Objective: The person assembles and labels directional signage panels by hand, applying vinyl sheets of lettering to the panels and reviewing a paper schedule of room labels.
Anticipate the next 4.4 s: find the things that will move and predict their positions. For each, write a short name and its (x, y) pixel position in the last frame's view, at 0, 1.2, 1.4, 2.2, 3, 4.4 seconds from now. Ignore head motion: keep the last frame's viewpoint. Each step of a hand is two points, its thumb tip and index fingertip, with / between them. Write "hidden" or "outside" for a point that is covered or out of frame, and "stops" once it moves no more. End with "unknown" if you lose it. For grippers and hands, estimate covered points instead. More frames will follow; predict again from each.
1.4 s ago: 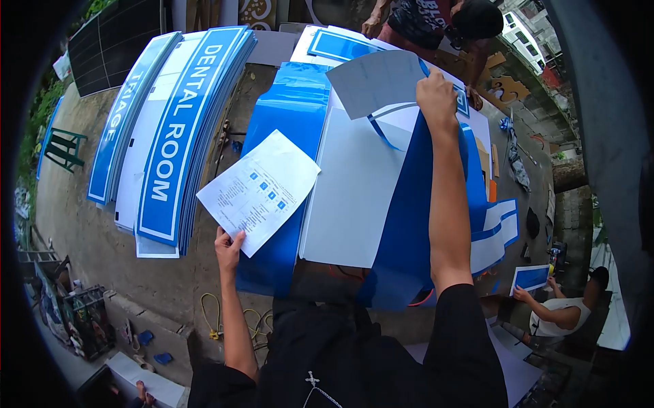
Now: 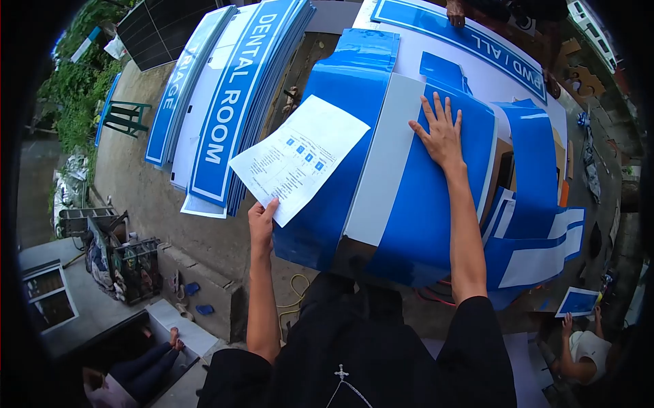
printed paper schedule: (299, 158) (226, 145) (213, 148) (204, 192) (128, 160) (71, 205)
long blue vinyl sheet: (332, 173) (335, 168) (332, 176) (298, 193) (233, 165) (186, 174)
blue vinyl sheet with grey backing: (434, 189) (455, 188) stops
left hand: (276, 199)/(278, 195) (190, 164)/(191, 160) (178, 166)/(172, 157) (200, 217)/(202, 211) (135, 206)/(142, 206) (86, 234)/(90, 231)
right hand: (410, 125)/(424, 99) (313, 244)/(336, 250) (323, 252)/(333, 260) (296, 252)/(304, 233) (255, 177)/(249, 164) (414, 111)/(410, 93)

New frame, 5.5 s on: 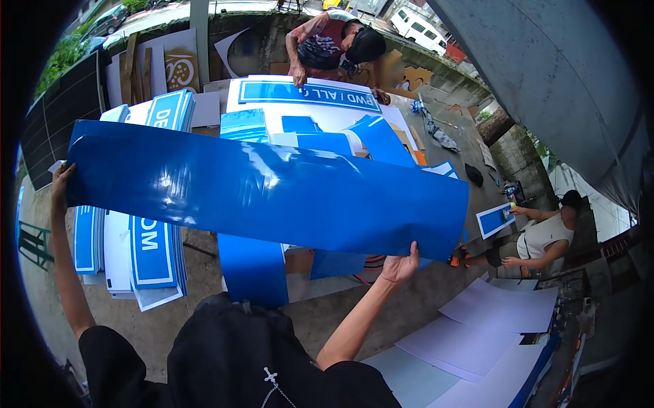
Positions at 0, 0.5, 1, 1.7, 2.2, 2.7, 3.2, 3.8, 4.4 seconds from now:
printed paper schedule: (56, 166) (89, 126) (116, 137) (150, 150) (144, 144) (193, 123) (285, 49) (257, 135) (278, 139)
long blue vinyl sheet: (271, 192) (291, 182) (237, 179) (253, 226) (315, 207) (329, 180) (337, 173) (325, 168) (325, 168)
left hand: (73, 165)/(76, 165) (101, 131)/(105, 129) (103, 136)/(107, 135) (118, 169)/(119, 165) (98, 167)/(98, 166) (220, 81)/(215, 85) (283, 55)/(280, 50) (300, 166)/(289, 142) (304, 169)/(300, 156)
right hand: (415, 244)/(420, 230) (452, 277)/(452, 257) (453, 287)/(447, 274) (392, 365)/(394, 355) (436, 255)/(437, 248) (417, 297)/(417, 294) (349, 287)/(345, 283) (326, 283)/(313, 278) (310, 282)/(298, 272)

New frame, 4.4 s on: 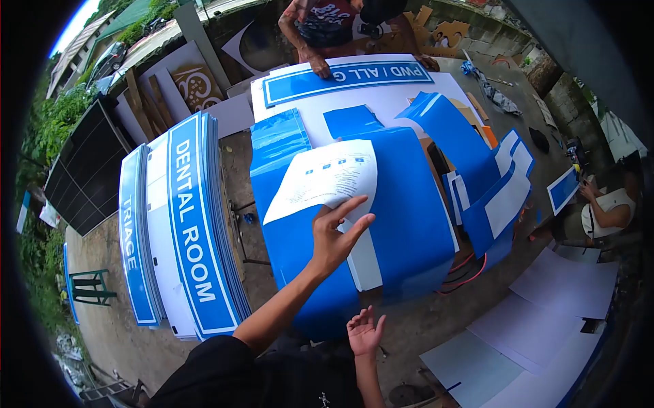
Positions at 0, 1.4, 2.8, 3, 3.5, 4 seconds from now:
printed paper schedule: (325, 182) (367, 310) (404, 240) (403, 239) (404, 245) (407, 245)
left hand: (371, 220)/(362, 201) (319, 280)/(296, 282) (377, 250)/(376, 243) stops
right hand: (387, 317)/(373, 309) (410, 303)/(404, 277) (392, 257)/(392, 241) (393, 243)/(393, 225) (423, 227)/(435, 212) (435, 226)/(439, 222)

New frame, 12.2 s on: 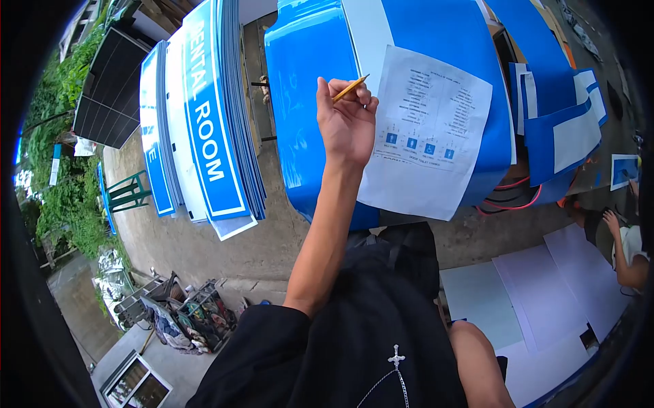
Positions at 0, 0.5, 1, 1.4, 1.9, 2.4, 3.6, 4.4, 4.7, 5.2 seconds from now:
printed paper schedule: (427, 133) (427, 133) (427, 133) (427, 133) (427, 133) (427, 133) (427, 133) (427, 133) (393, 88) (353, 105)
long blue vinyl sheet: (305, 107) (305, 107) (305, 107) (305, 107) (319, 121) (312, 125) (249, 161) (168, 197) (149, 208) (119, 225)

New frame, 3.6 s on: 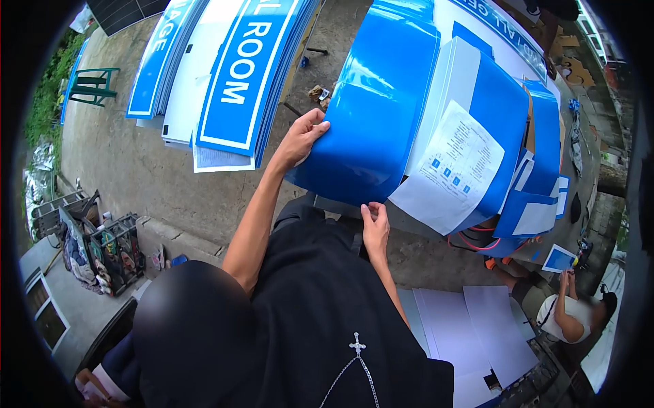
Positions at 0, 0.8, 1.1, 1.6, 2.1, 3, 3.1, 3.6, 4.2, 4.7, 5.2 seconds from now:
printed paper schedule: (453, 168) (453, 168) (455, 124) (405, 112) (404, 78) stops
long blue vinyl sheet: (376, 112) (338, 87) (378, 84) (379, 60) (342, 94) (312, 108) (335, 103) (477, 155) (448, 162) (442, 171) (452, 181)
left hand: (330, 123)/(330, 126) (273, 102)/(287, 101) (285, 103)/(296, 103) (236, 69)/(258, 61) (216, 90)/(253, 65) (140, 133)/(163, 103) (161, 118)/(187, 96) (409, 87)/(402, 74) (332, 102)/(327, 97) (307, 93)/(305, 84) (298, 81)/(298, 73)
right hand: (363, 206)/(372, 203) (354, 144)/(348, 137) (450, 132)/(473, 129) (354, 136)/(383, 114) (377, 93)/(371, 90) (552, 97)/(540, 82) (574, 127)/(564, 109) (579, 271)/(580, 256) (547, 277)/(549, 268) (534, 291)/(539, 283) (518, 302)/(524, 294)

